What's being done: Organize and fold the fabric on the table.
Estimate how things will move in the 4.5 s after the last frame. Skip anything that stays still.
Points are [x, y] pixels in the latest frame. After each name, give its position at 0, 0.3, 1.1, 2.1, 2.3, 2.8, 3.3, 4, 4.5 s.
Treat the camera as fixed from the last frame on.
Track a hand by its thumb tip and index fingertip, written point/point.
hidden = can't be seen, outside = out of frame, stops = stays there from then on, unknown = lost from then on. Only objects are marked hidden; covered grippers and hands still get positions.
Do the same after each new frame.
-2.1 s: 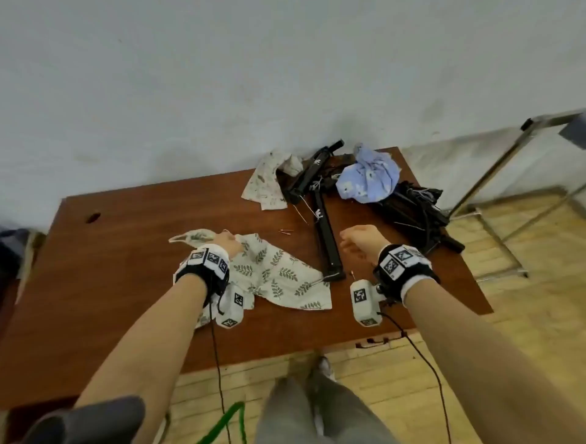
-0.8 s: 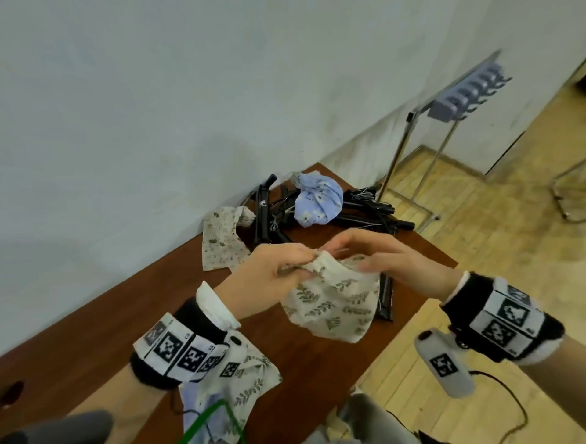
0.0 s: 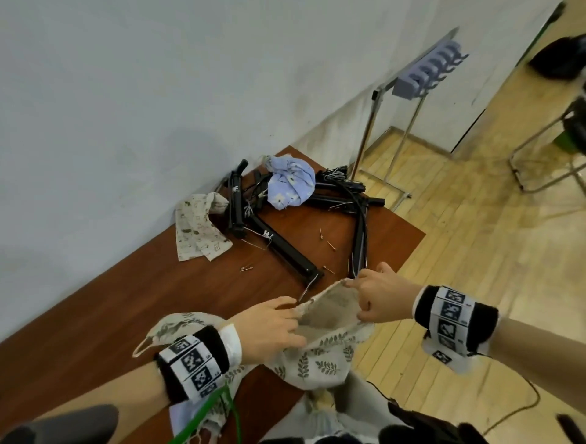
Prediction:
cream leaf-print drawstring bag: [325, 343] [326, 341] [316, 336] [309, 289] [316, 260] [320, 331] [294, 344] [294, 337] [294, 337]
cream leaf-print drawstring bag: [188, 330] [188, 330] [188, 330] [188, 330] [188, 330] [188, 330] [188, 330] [211, 319] [202, 292]
small cotton swab: [328, 269] [328, 268] [302, 298] hidden hidden hidden hidden hidden hidden
small cotton swab: [331, 245] [331, 245] [331, 245] [331, 245] [331, 245] [331, 245] [331, 245] [332, 245] [315, 226]
left hand: [274, 343]/[291, 347] [296, 337]/[313, 343] [298, 312]/[319, 317] [283, 245]/[276, 244] [277, 224]/[264, 221] [269, 312]/[265, 304] [257, 285]/[256, 279] [211, 327]/[203, 316] [201, 285]/[188, 287]
right hand: [359, 310]/[382, 312] [335, 265]/[336, 270] [311, 289]/[316, 293] [376, 241]/[398, 245] [381, 207]/[397, 216] [353, 282]/[348, 274] [317, 274]/[309, 276] [334, 250]/[339, 247] [315, 229]/[317, 233]

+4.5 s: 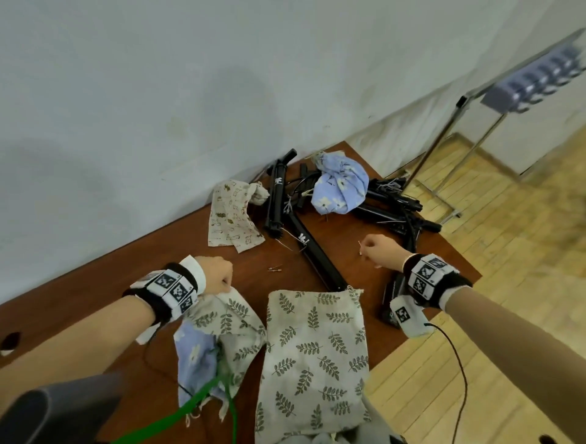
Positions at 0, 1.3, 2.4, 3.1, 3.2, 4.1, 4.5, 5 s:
cream leaf-print drawstring bag: [233, 330] [385, 365] [338, 316] [358, 296] [360, 298] [360, 338] [361, 341] [370, 407]
left hand: [228, 285]/[215, 287] [346, 268]/[343, 270] [299, 219]/[280, 240] [319, 315]/[329, 262] [319, 320]/[326, 271] [328, 367]/[333, 306] [341, 357]/[326, 345] [270, 348]/[323, 351]
right hand: [360, 248]/[361, 253] [378, 281]/[382, 288] [377, 274]/[371, 270] [407, 273]/[393, 278] [407, 278]/[397, 284] [395, 339]/[377, 326] [410, 350]/[419, 338] [468, 386]/[481, 405]

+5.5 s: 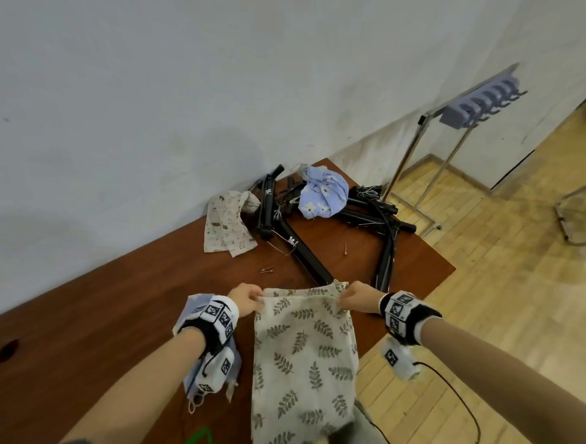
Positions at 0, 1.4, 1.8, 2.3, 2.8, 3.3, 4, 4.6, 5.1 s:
cream leaf-print drawstring bag: [304, 362] [306, 342] stops
blue floral drawstring bag: [207, 352] [268, 212] [322, 219] [363, 263] [350, 269] [334, 260] [363, 241] [323, 270] [325, 255]
left hand: [262, 305]/[265, 302] [266, 204]/[269, 200] [314, 235]/[326, 207] [283, 229]/[271, 222] [337, 232]/[341, 235] [317, 217]/[325, 214] [315, 227]/[321, 221] [308, 272]/[318, 252] [290, 242]/[293, 245]
right hand: [334, 303]/[347, 311] [346, 222]/[330, 227] [343, 204]/[324, 217] [355, 204]/[350, 207] [338, 228]/[347, 227] [353, 240]/[357, 222] [392, 204]/[378, 192] [309, 275]/[299, 265] [323, 282]/[320, 262]

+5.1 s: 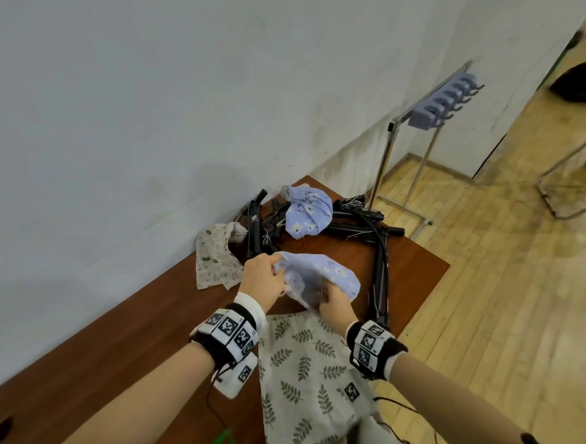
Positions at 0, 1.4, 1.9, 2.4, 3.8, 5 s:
blue floral drawstring bag: [316, 276] [322, 292] [321, 289] [322, 296] [311, 358] [311, 358]
blue floral drawstring bag: [308, 211] [308, 211] [308, 211] [308, 211] [308, 211] [327, 223]
left hand: [279, 269]/[283, 272] [292, 316]/[301, 274] [288, 316]/[306, 296] [265, 299]/[289, 296] [246, 287]/[253, 279] [286, 226]/[282, 208]
right hand: [320, 303]/[314, 282] [369, 324]/[360, 315] [374, 305]/[371, 306] [378, 295]/[387, 294] [333, 257]/[328, 253] [334, 185]/[329, 179]

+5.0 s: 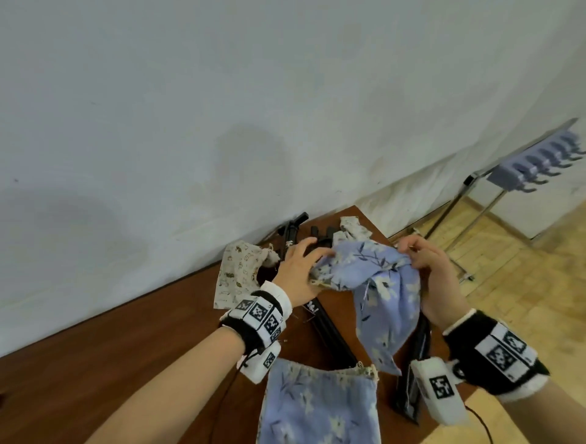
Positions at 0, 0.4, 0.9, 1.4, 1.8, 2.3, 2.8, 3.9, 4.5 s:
blue floral drawstring bag: [380, 293] [353, 368] outside outside [326, 439] [327, 423] [325, 422] outside [350, 419]
left hand: [330, 283]/[330, 258] [364, 347]/[339, 348] [300, 398]/[289, 412] [262, 393]/[279, 398] [308, 369]/[306, 370] [294, 410]/[300, 399] [298, 402]/[304, 395] [308, 380]/[325, 367] [304, 405]/[335, 358]
right hand: [407, 261]/[403, 254] [370, 344]/[363, 318] [374, 443]/[381, 425] [355, 440]/[345, 414] [328, 393]/[321, 359] [290, 334]/[283, 328] [287, 334]/[284, 333] [347, 400]/[345, 397] outside

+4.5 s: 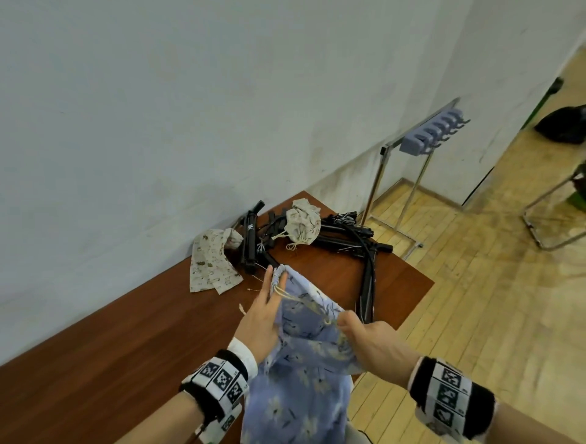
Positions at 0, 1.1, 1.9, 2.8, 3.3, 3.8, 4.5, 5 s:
blue floral drawstring bag: [309, 325] [307, 348] [316, 339] [309, 388] [301, 359] [301, 348] [291, 333] [290, 326]
left hand: [271, 321]/[285, 270] [280, 377]/[281, 309] [285, 366]/[288, 290] [253, 374]/[275, 343] [275, 321]/[278, 334] [294, 323]/[295, 316] [252, 306]/[255, 299] [248, 289]/[247, 289]
right hand: [344, 335]/[340, 328] [319, 340]/[320, 343] [362, 322]/[333, 290] [352, 334]/[370, 348] [316, 320]/[331, 299] [319, 308]/[321, 307] [322, 295]/[322, 294] [304, 263]/[297, 268]

